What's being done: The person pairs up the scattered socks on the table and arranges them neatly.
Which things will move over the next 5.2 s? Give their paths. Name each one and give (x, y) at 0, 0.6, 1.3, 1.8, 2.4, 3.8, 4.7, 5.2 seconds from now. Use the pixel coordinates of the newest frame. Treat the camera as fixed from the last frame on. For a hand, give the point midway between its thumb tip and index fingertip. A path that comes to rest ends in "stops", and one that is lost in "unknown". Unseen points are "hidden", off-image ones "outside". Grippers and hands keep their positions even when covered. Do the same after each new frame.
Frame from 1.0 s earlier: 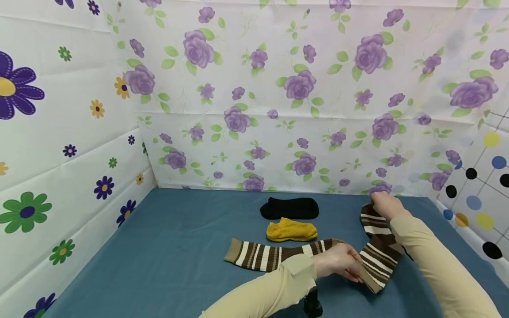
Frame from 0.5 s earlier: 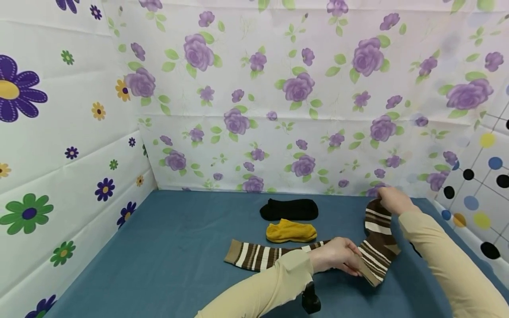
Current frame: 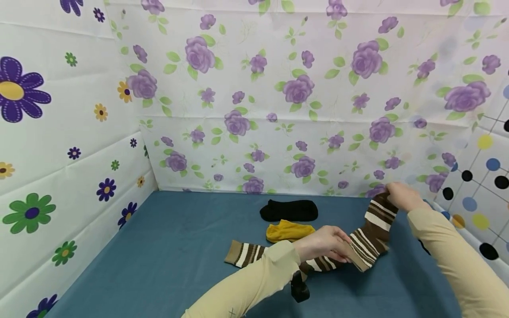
brown and white striped sock: (375, 232) (359, 222) (341, 210) (333, 206) (313, 208) (295, 243) (292, 253) (292, 255)
left hand: (344, 246) (324, 227) (294, 209) (278, 203) (250, 200) (235, 218) (233, 235) (232, 241)
right hand: (382, 195) (379, 188) (375, 182) (371, 182) (358, 195) (346, 231) (345, 240) (343, 244)

